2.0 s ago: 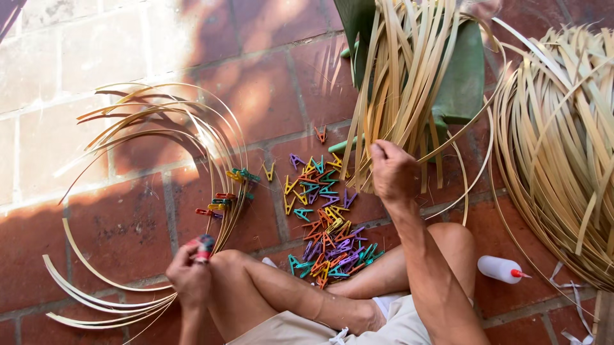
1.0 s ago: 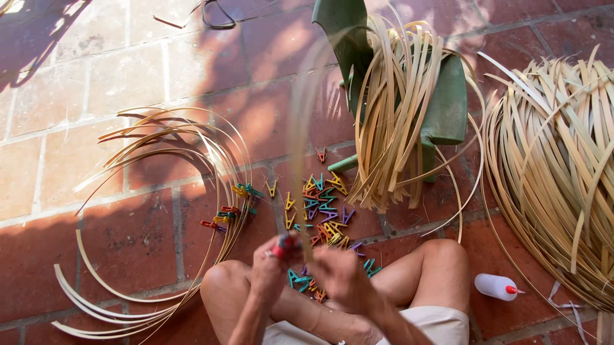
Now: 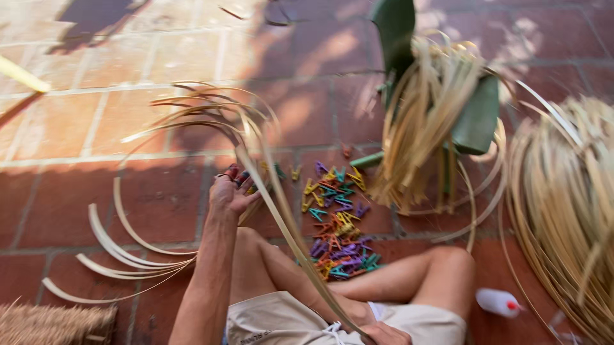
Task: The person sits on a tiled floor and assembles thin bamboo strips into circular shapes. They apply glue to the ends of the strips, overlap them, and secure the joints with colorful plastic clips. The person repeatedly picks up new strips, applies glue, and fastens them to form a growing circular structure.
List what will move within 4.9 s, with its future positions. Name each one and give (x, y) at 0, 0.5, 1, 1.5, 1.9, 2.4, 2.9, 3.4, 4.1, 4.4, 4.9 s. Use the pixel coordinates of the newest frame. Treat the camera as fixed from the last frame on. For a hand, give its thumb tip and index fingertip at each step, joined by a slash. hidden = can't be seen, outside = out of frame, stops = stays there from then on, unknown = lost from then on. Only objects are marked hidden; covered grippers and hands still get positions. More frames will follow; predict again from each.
thin bamboo strip: (288, 235) (275, 212) (326, 145) (375, 155) (370, 148) (371, 166) (370, 169) (392, 171) (384, 209) (385, 209) (367, 198)
thin bamboo strip: (299, 244) (293, 240) (230, 263) (350, 244) hidden hidden hidden (352, 254) (350, 274) (355, 267) (358, 272)
left hand: (228, 169)/(237, 167) (225, 76)/(236, 79) (137, 169)/(139, 147) (325, 309)/(328, 263) (332, 317)/(337, 268) (329, 323)/(334, 271) (327, 324)/(334, 276) (335, 324)/(343, 281) outside/(356, 326) outside/(366, 321) outside/(366, 309)
right hand: (361, 340)/(362, 334) (363, 344)/(366, 341) (371, 253)/(373, 249) (373, 177)/(360, 172) (368, 173)/(356, 172) (360, 220)/(354, 218) (356, 232)/(352, 228) (373, 249)/(365, 230) (377, 334)/(361, 284) outside/(358, 294) (367, 333)/(353, 268)

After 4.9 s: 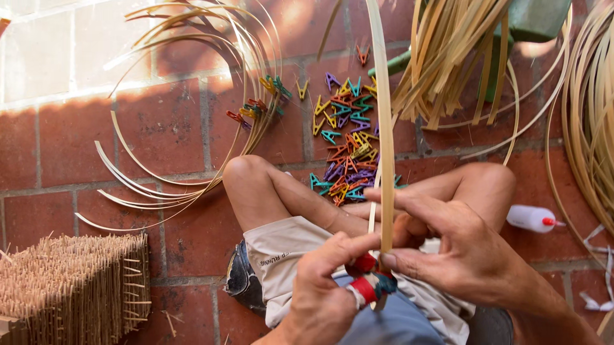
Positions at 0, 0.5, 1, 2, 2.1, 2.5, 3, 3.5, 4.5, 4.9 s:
white glue bottle with red nozzle: (531, 218) (531, 218) (540, 210) (513, 232) (516, 235) (529, 248) (536, 239) (538, 233) (531, 226) (531, 226)
thin bamboo strip: (385, 105) (357, 107) (377, 104) (430, 93) (433, 92) (435, 93) (444, 86) (374, 97) (360, 88) (381, 92)
thin bamboo strip: (374, 196) (382, 190) (391, 148) (369, 163) (370, 163) (370, 164) (373, 163) (387, 169) (375, 125) (367, 173)
yellow plastic clip: hidden hidden hidden hidden hidden hidden hidden hidden (391, 168) (410, 244)
left hand: (383, 283)/(385, 236) (363, 267)/(365, 223) (387, 267)/(386, 220) (417, 261)/(423, 212) (417, 262)/(426, 211) (422, 264)/(429, 213) (416, 259)/(425, 213) (372, 264)/(375, 223) (367, 254)/(368, 218) (377, 264)/(376, 226)
right hand: (386, 262)/(369, 193) (527, 251)/(554, 255) (532, 202)/(573, 203) (525, 284)/(530, 237) (528, 291)/(533, 242) (538, 295)/(529, 254) (535, 282)/(555, 216) (526, 230)/(564, 230) (399, 172)/(402, 170) (431, 249)/(435, 232)

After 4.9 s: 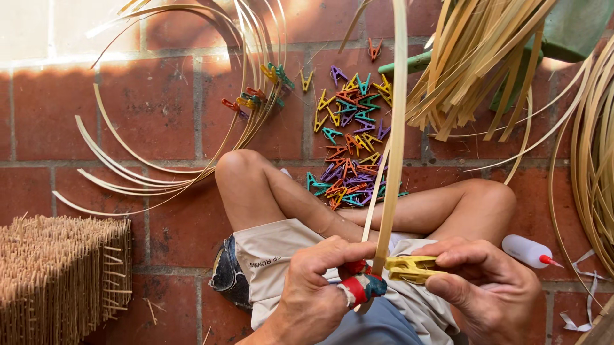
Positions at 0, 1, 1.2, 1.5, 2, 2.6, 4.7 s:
thin bamboo strip: (399, 105) (384, 110) (349, 100) (345, 100) (352, 89) (428, 96) (231, 22)
thin bamboo strip: (375, 192) (375, 204) (370, 217) (370, 216) (374, 189) (380, 153) (148, 201)
yellow plastic clip: (413, 269) (389, 274) (369, 266) (365, 264) (384, 260) (439, 300) (249, 110)
red-orange plastic clip: hidden hidden hidden hidden (345, 149) (309, 265) (227, 107)
left hand: (377, 289)/(380, 250) (353, 297)/(358, 257) (340, 291)/(342, 257) (336, 287)/(338, 261) (353, 279)/(354, 260) (374, 298)/(380, 279) (229, 117)/(230, 112)
right hand: (434, 278)/(440, 260) (385, 149)/(384, 147) (365, 141)/(368, 142) (353, 143)/(351, 136) (349, 148)/(352, 147) (333, 281)/(308, 235) (500, 211)/(508, 206)

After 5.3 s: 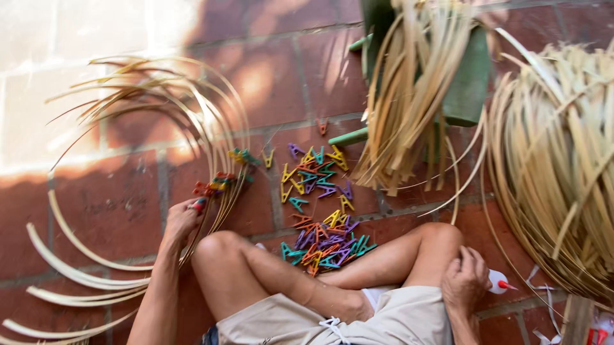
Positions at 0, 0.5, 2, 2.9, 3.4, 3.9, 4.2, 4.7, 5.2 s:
thin bamboo strip: hidden hidden (427, 79) (470, 41) (185, 212) (123, 120) (343, 153) (329, 155) (345, 160)
thin bamboo strip: hidden hidden hidden (447, 39) (156, 257) (213, 269) (285, 246) (310, 253) (317, 255)
left hand: (196, 203)/(203, 194) (287, 242)/(293, 229) (296, 242)/(301, 229) (303, 197)/(317, 193) (60, 54)/(76, 45) outside (279, 342)/(277, 305) (311, 322)/(307, 288) (319, 318)/(319, 292)
right hand: (455, 255)/(460, 248) (429, 124)/(428, 126) (417, 107)/(419, 107) (426, 175)/(421, 173) (332, 265)/(333, 261) (326, 244)/(326, 238) (349, 216)/(343, 203) (325, 242)/(322, 225) (338, 257)/(332, 226)

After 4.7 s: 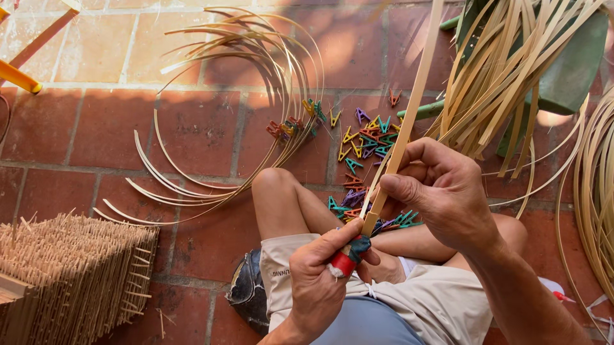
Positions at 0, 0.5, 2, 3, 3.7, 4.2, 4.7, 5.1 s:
white glue bottle with red nozzle: (551, 289) (551, 289) (546, 304) (521, 257) (531, 270) (563, 246) (544, 288) (551, 277)
thin bamboo strip: (416, 96) (432, 103) (373, 158) (429, 153) (436, 155) (427, 151) (396, 148) (387, 156)
thin bamboo strip: (370, 192) (378, 193) (406, 236) (381, 209) (380, 207) (382, 203) (391, 207) (399, 210)
left hand: (357, 253)/(360, 222) (366, 250)/(372, 225) (359, 301)/(361, 262) (423, 294)/(428, 253) (427, 298)/(436, 254) (418, 289)/(418, 249) (399, 292)/(399, 250) (396, 301)/(394, 260)
right hand: (391, 179)/(390, 166) (400, 194)/(400, 169) (520, 297)/(569, 316) (509, 307)/(512, 254) (524, 322)/(507, 271) (535, 274)/(577, 245) (528, 287)/(566, 294) (434, 229)/(433, 222)

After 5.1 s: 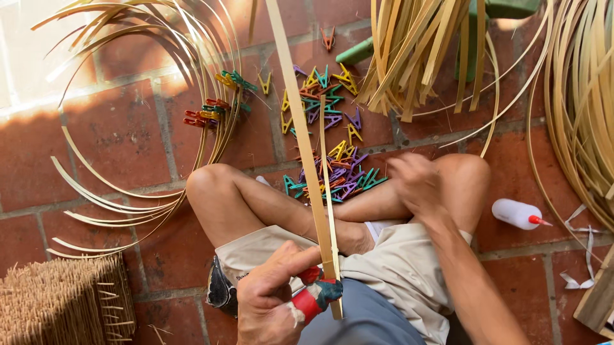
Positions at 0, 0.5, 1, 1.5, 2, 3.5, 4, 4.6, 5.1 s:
thin bamboo strip: (299, 125) (336, 112) (375, 109) (326, 106) (352, 95) (55, 135) outside outside outside
thin bamboo strip: (327, 187) (292, 188) (285, 194) (294, 181) (275, 187) hidden (77, 250) (80, 205) (80, 205)
purple plastic clip: hidden (383, 193) (390, 276) (369, 264) (380, 262) hidden (177, 129) (211, 140) hidden
purple plastic clip: (354, 119) (354, 119) (354, 119) (357, 115) (385, 134) hidden (161, 125) (195, 138) hidden
left hand: (337, 294)/(329, 248) (346, 291)/(341, 253) (355, 301)/(355, 262) (335, 291)/(334, 250) (342, 288)/(339, 272) outside (178, 134)/(173, 135) (178, 155)/(176, 144) (157, 31)/(209, 4)
right hand: (398, 174)/(396, 167) (403, 207)/(392, 184) (419, 299)/(393, 260) (358, 113)/(351, 107) (384, 133)/(384, 127) (489, 192)/(497, 182) (489, 190)/(496, 184) (439, 33)/(443, 34) (356, 203)/(352, 202)

